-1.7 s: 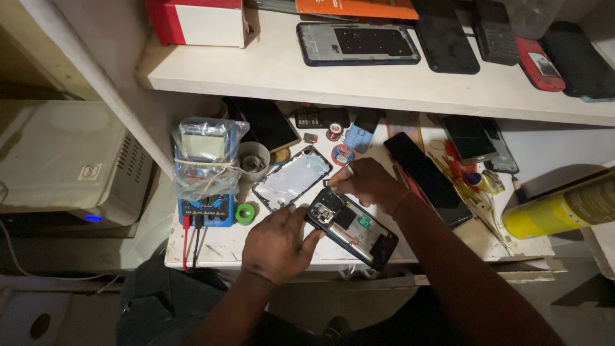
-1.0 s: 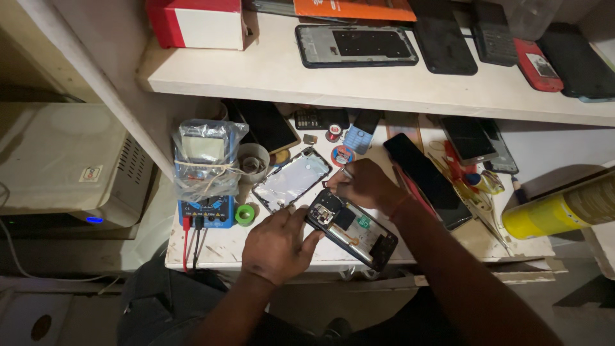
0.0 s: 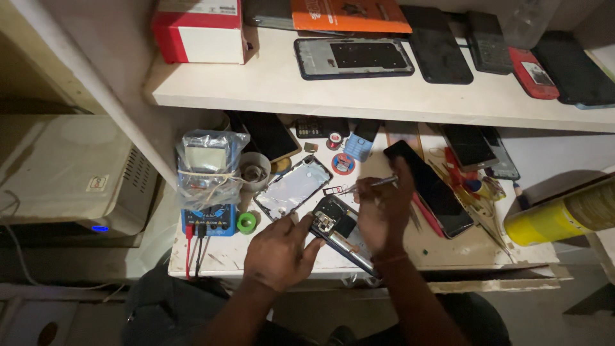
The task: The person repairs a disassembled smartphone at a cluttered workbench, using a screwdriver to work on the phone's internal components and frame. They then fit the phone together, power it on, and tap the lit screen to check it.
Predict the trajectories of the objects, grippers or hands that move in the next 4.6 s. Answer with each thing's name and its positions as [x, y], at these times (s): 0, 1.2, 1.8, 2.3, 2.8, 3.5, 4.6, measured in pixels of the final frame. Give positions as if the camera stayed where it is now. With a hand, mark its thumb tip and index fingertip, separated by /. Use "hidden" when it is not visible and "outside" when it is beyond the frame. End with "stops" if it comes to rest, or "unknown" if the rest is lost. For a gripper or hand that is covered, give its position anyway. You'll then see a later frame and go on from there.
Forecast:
silver precision screwdriver: [373, 184] [320, 196] [315, 177] [341, 173] [346, 217] [344, 214] [336, 213]
left hand: [320, 242]/[309, 215] [279, 254]/[270, 224] [278, 231]/[270, 204] [305, 225]/[295, 198] [305, 272]/[295, 242] [305, 268]/[295, 238] [301, 279]/[295, 227]
right hand: [371, 187]/[401, 163] [309, 205]/[327, 177] [310, 185]/[329, 157] [335, 180]/[353, 153] [336, 222]/[355, 198] [336, 219]/[353, 196] [325, 213]/[346, 189]

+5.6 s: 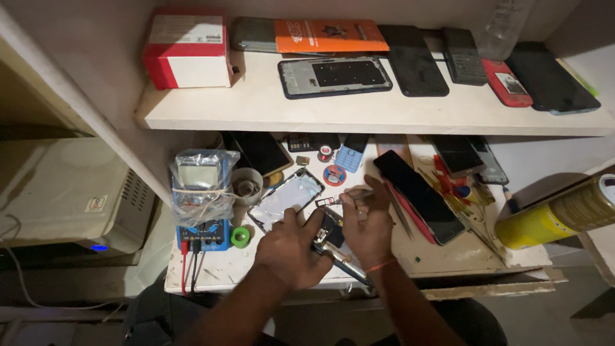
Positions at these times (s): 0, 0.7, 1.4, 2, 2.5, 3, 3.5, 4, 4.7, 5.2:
silver precision screwdriver: [354, 197] [339, 195] [336, 192] [333, 193] [330, 193] [331, 192] [333, 193] [336, 189] [343, 191] [348, 195]
left hand: [327, 260]/[317, 210] [319, 250]/[306, 210] [315, 248]/[302, 208] [314, 248]/[300, 210] [311, 247]/[299, 209] [312, 247]/[298, 210] [314, 248]/[300, 211] [314, 245]/[300, 208] [321, 243]/[313, 207] [324, 245]/[311, 213]
right hand: [344, 199]/[365, 177] [332, 197]/[349, 177] [326, 195]/[345, 175] [326, 198]/[343, 176] [324, 198]/[340, 176] [324, 198]/[340, 176] [326, 197]/[342, 176] [328, 189]/[344, 170] [337, 190]/[352, 174] [342, 194]/[360, 176]

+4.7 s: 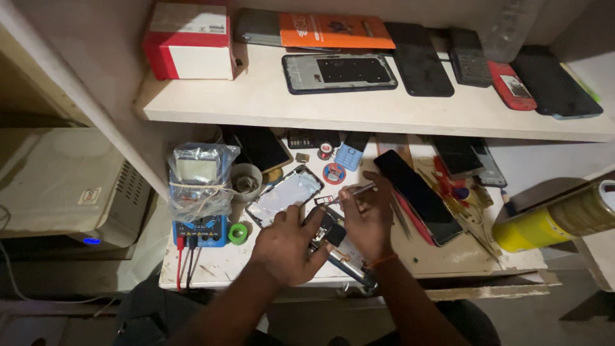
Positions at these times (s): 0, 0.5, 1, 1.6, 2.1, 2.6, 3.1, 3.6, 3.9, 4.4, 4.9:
silver precision screwdriver: [352, 194] [357, 198] [347, 200] [347, 198] [345, 200] [349, 198] [347, 197] [346, 201] [345, 202] [345, 202] [332, 198]
left hand: [327, 249]/[319, 209] [330, 251]/[317, 216] [327, 251]/[313, 216] [325, 249]/[311, 215] [325, 250]/[310, 217] [324, 249]/[309, 216] [323, 250]/[309, 217] stops
right hand: [345, 193]/[361, 176] [351, 197]/[371, 179] [338, 203]/[355, 183] [337, 200]/[357, 180] [337, 203]/[355, 182] [340, 198]/[357, 179] [338, 198]/[358, 179] [338, 203]/[355, 183] [336, 204]/[353, 184] [336, 205]/[354, 184] [321, 203]/[336, 176]

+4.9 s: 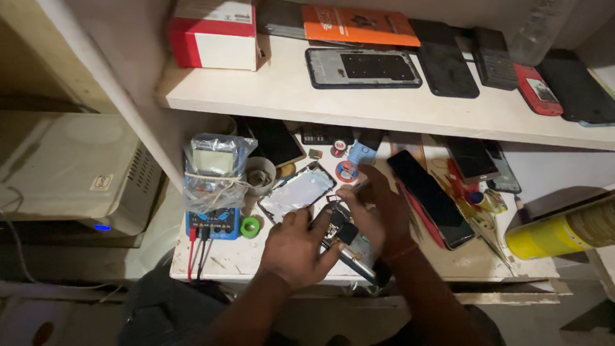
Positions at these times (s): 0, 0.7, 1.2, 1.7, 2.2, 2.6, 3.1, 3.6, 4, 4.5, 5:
silver precision screwdriver: [354, 189] [349, 184] [350, 186] [352, 190] [373, 191] [374, 201] [347, 191] [350, 179] [362, 188] [359, 190] [356, 187]
left hand: [338, 247]/[326, 211] [336, 248]/[323, 213] [335, 248]/[321, 214] [334, 248]/[321, 214] [336, 249]/[321, 215] [338, 251]/[321, 217] [334, 238]/[316, 201] [351, 227]/[331, 192] [350, 230]/[331, 199] stops
right hand: [342, 194]/[359, 168] [343, 193]/[347, 165] [342, 195]/[350, 168] [344, 197]/[352, 172] [372, 192]/[380, 183] [373, 206]/[368, 194] [345, 196]/[343, 188] [363, 191]/[359, 182] [370, 191]/[360, 184] stops

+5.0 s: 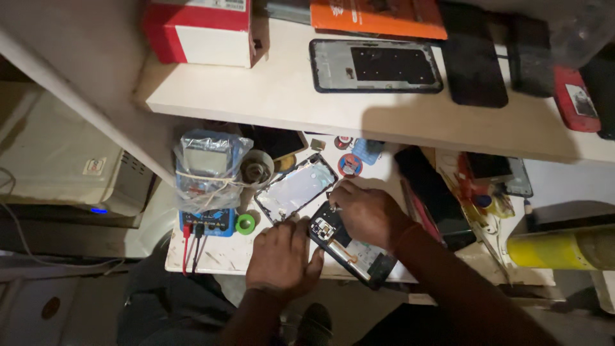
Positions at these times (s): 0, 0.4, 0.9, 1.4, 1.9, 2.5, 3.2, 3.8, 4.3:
silver precision screwdriver: [335, 206] [337, 201] [334, 205] [348, 207] [368, 213] [409, 237] [413, 246] [413, 248] [405, 295]
left hand: [320, 254]/[303, 217] [319, 251]/[301, 218] [319, 253]/[300, 224] [320, 253]/[302, 226] [317, 252]/[300, 224] [327, 264]/[316, 229] [331, 268]/[325, 233] [333, 269]/[322, 234] [331, 266]/[316, 232]
right hand: [348, 213]/[337, 205] [344, 210]/[336, 203] [346, 215]/[339, 204] [347, 213]/[346, 207] [366, 218]/[364, 212] [411, 246]/[408, 242] [411, 254]/[409, 251] [414, 256]/[413, 252] [393, 297]/[390, 292]

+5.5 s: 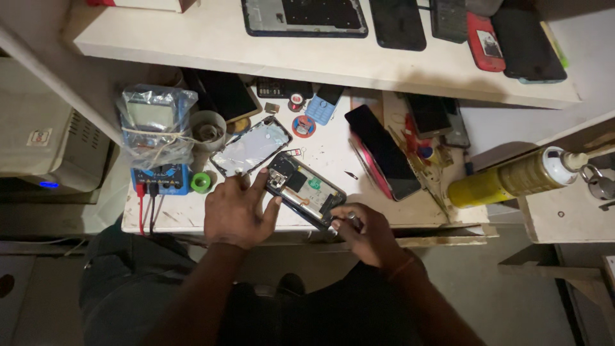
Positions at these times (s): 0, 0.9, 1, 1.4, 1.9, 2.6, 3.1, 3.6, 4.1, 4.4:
silver precision screwdriver: [350, 221] [350, 213] [351, 213] [353, 216] [353, 214] [352, 215] [384, 216] [369, 207] [362, 209] [362, 210]
left hand: [277, 201]/[264, 171] [279, 199]/[264, 169] [277, 201]/[264, 171] [276, 200]/[263, 170] [276, 200]/[262, 170] [276, 201]/[262, 171] [285, 209]/[265, 173] [320, 220]/[302, 184] stops
right hand: [335, 225]/[335, 212] [329, 223]/[335, 213] [328, 224]/[335, 214] [327, 224]/[333, 215] [333, 222]/[333, 215] [327, 224]/[332, 214] [383, 206]/[379, 206] [383, 200]/[378, 190] [365, 206]/[366, 194] [366, 205]/[366, 196]

